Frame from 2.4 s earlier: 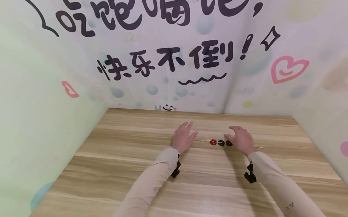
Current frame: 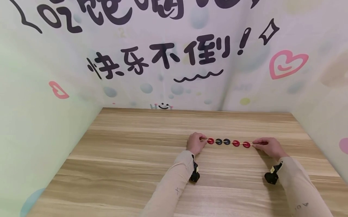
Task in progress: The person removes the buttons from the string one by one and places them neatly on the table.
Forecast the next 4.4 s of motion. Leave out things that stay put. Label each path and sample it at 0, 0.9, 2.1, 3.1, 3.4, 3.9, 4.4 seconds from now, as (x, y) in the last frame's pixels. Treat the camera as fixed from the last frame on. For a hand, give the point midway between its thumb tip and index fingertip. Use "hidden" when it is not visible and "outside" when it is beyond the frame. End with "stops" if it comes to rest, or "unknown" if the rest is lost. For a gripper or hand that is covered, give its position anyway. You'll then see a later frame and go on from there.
yellow string with buttons: (229, 142) (230, 143) (219, 143) (194, 141) (190, 141) stops
red button: (210, 141) (211, 141) (198, 140) (174, 138) (171, 138) stops
black button: (219, 142) (219, 141) (207, 141) (183, 139) (179, 139) stops
left hand: (206, 140) (206, 140) (193, 137) (169, 137) (164, 137) (166, 138) (169, 137)
right hand: (252, 144) (252, 146) (242, 144) (219, 142) (213, 142) (213, 142) (212, 139)

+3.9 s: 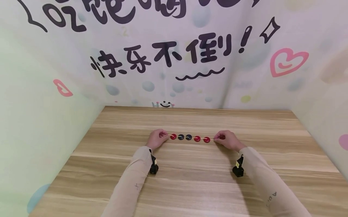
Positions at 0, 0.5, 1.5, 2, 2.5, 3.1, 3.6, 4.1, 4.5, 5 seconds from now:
yellow string with buttons: (190, 137) (190, 137) (183, 137) (183, 137) (185, 137) stops
red button: (173, 137) (174, 137) (175, 137) (176, 137) (178, 136) (180, 134) (181, 134) (181, 134) stops
left hand: (168, 136) (171, 134) (173, 135) (175, 134) (175, 133) (175, 135) (176, 133) (176, 134) (179, 135) (184, 133)
right hand: (214, 140) (213, 137) (184, 136) (179, 136) (177, 136) (181, 133) (180, 135) (181, 133) stops

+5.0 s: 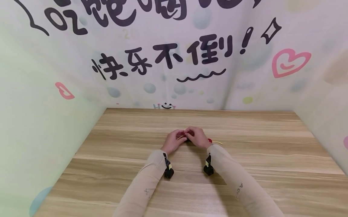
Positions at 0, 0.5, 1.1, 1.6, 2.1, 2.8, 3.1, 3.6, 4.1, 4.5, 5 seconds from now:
red button: (184, 134) (184, 134) (179, 132) (175, 132) (170, 132) (167, 135) (165, 136) stops
left hand: (185, 134) (186, 134) (180, 132) (176, 132) (172, 133) (169, 136) (168, 136) (166, 137) (166, 137) (168, 136) (176, 134)

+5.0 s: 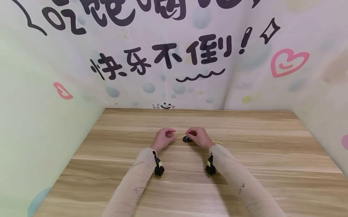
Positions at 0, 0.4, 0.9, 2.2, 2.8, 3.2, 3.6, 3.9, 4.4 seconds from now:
left hand: (175, 134) (182, 135) stops

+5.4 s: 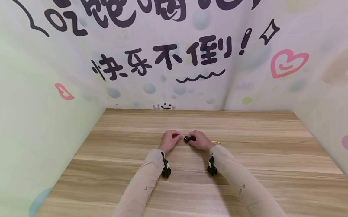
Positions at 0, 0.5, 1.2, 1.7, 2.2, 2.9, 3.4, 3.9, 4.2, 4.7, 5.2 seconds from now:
black button: (186, 139) (186, 139) (188, 139) (188, 137) (189, 137) (189, 136) (189, 135) (188, 134) (187, 134) (178, 133) (171, 133)
left hand: (182, 135) (182, 136) (183, 138) (184, 136) (185, 136) (185, 135) (187, 135) (189, 134) (187, 135) (178, 134) (171, 134)
right hand: (187, 142) (186, 142) (188, 138) (188, 138) (190, 136) (188, 136) (189, 134) (190, 134) (190, 134) stops

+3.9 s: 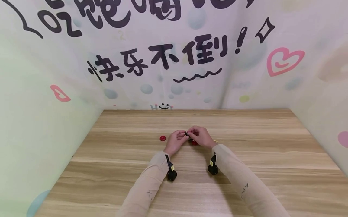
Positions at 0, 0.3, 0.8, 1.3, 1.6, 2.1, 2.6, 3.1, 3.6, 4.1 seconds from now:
black button: (186, 133) (184, 134) (175, 132) (168, 133) (165, 132) (158, 134) (156, 137) stops
left hand: (187, 134) (185, 134) (176, 134) (169, 134) (165, 133) (160, 134) (157, 137) (157, 138) (158, 137) (172, 134)

